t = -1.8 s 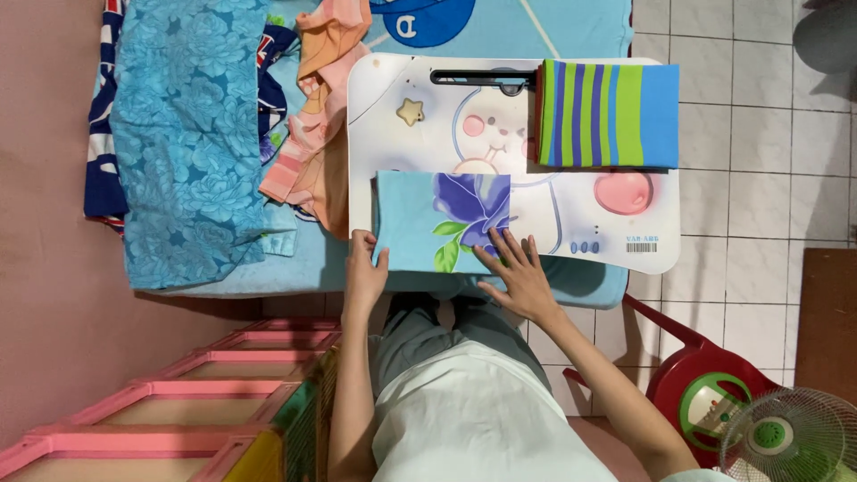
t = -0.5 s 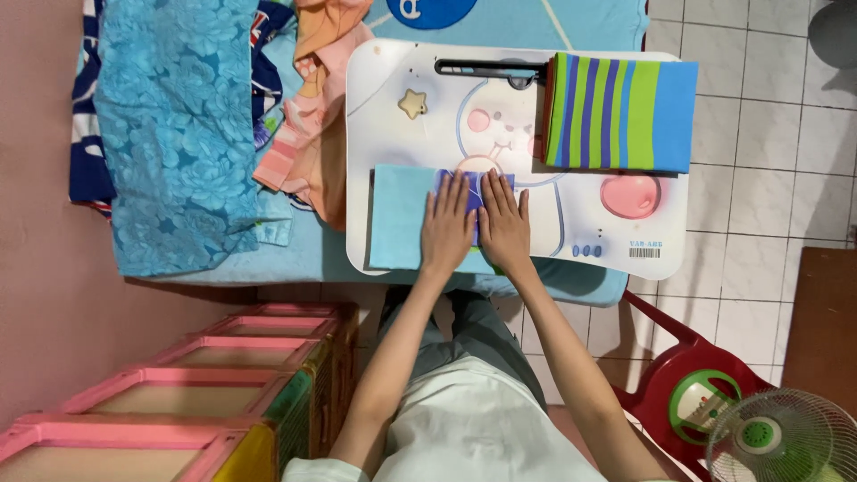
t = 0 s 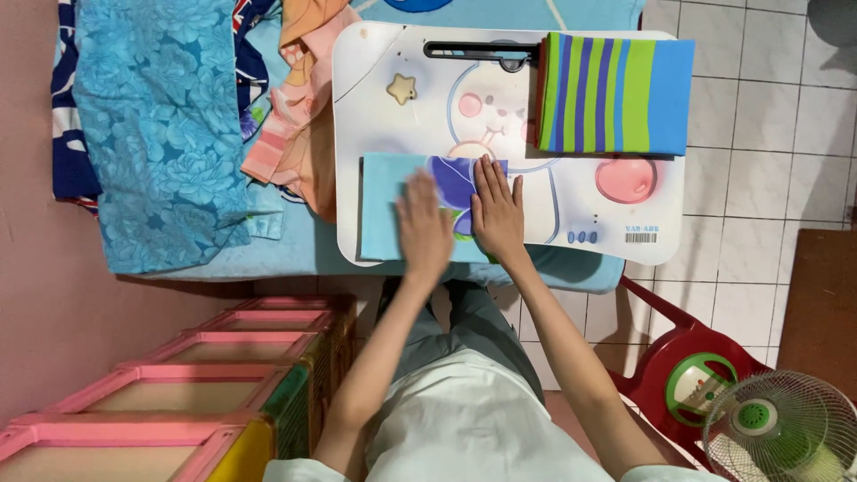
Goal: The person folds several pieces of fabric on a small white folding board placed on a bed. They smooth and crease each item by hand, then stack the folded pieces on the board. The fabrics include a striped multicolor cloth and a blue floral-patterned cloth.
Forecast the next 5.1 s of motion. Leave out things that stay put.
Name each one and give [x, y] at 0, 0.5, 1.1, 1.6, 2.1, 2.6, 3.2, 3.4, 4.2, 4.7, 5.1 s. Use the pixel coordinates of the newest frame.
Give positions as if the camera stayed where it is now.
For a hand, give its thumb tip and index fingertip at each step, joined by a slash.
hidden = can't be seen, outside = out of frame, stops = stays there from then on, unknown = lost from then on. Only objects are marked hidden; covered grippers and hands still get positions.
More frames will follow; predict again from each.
light blue cloth with purple flower: [435, 209] [435, 209] [435, 209] [439, 210] [424, 219] [455, 200] [575, 113] [573, 109] [566, 120] [568, 124] [576, 118]
left hand: [444, 210]/[427, 176] [419, 204]/[392, 174] [419, 204]/[394, 176] [425, 215]/[405, 186] [460, 279]/[470, 292] [491, 191]/[505, 184] [544, 47]/[560, 54] [502, 62]/[518, 74] [529, 93]/[515, 103] [531, 95]/[513, 108] [551, 100]/[528, 107]
right hand: [473, 195]/[475, 162] [473, 196]/[478, 163] [492, 246]/[493, 221] [492, 253]/[496, 228] [476, 252]/[479, 195] [535, 240]/[535, 180] [663, 149]/[671, 109] [652, 141]/[668, 98] [668, 100]/[657, 119] stops

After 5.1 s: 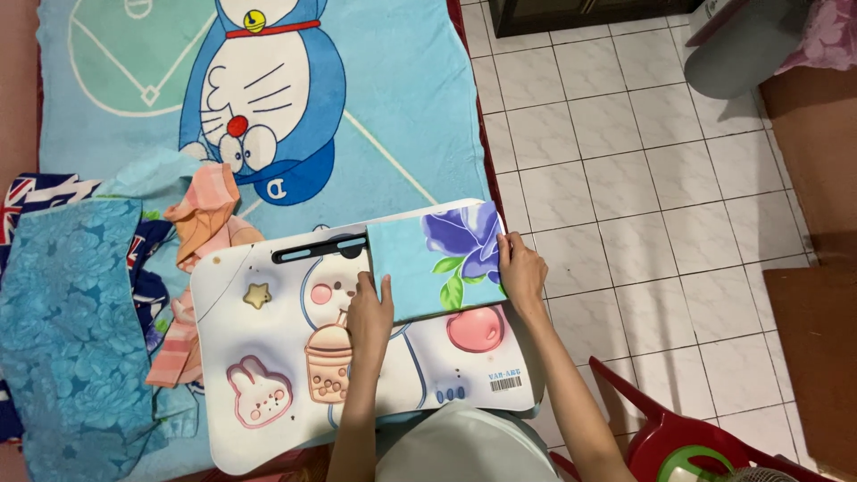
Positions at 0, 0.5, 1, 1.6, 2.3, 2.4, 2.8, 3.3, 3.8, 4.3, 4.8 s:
left hand: [385, 277]/[374, 283] [391, 313]/[385, 318] [403, 302]/[384, 294] [443, 247]/[434, 217] [443, 238]/[431, 208] [443, 238]/[432, 208] [443, 239]/[431, 210] [462, 242]/[456, 211] [424, 239]/[395, 218] [428, 256]/[392, 239] [426, 287]/[386, 267]
right hand: [501, 237]/[505, 247] [486, 305]/[485, 274] [487, 297]/[482, 267] [447, 246]/[442, 214] [474, 222]/[485, 190] [476, 226]/[486, 195] [480, 254]/[492, 221] [462, 235]/[456, 206] [463, 236]/[458, 207] [432, 263]/[430, 233] [447, 287]/[449, 255]

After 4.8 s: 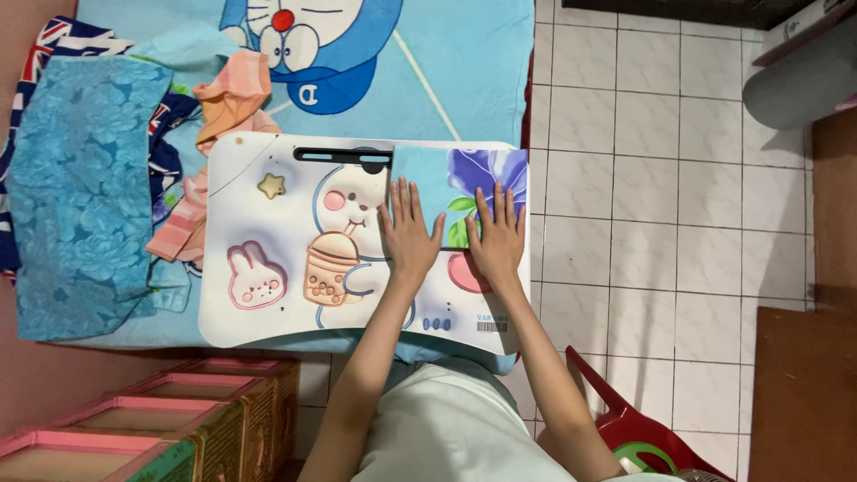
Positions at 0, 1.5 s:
left hand: [445, 214]/[413, 184] [163, 246]/[132, 238]
right hand: [466, 219]/[476, 189] [201, 209]/[200, 187]

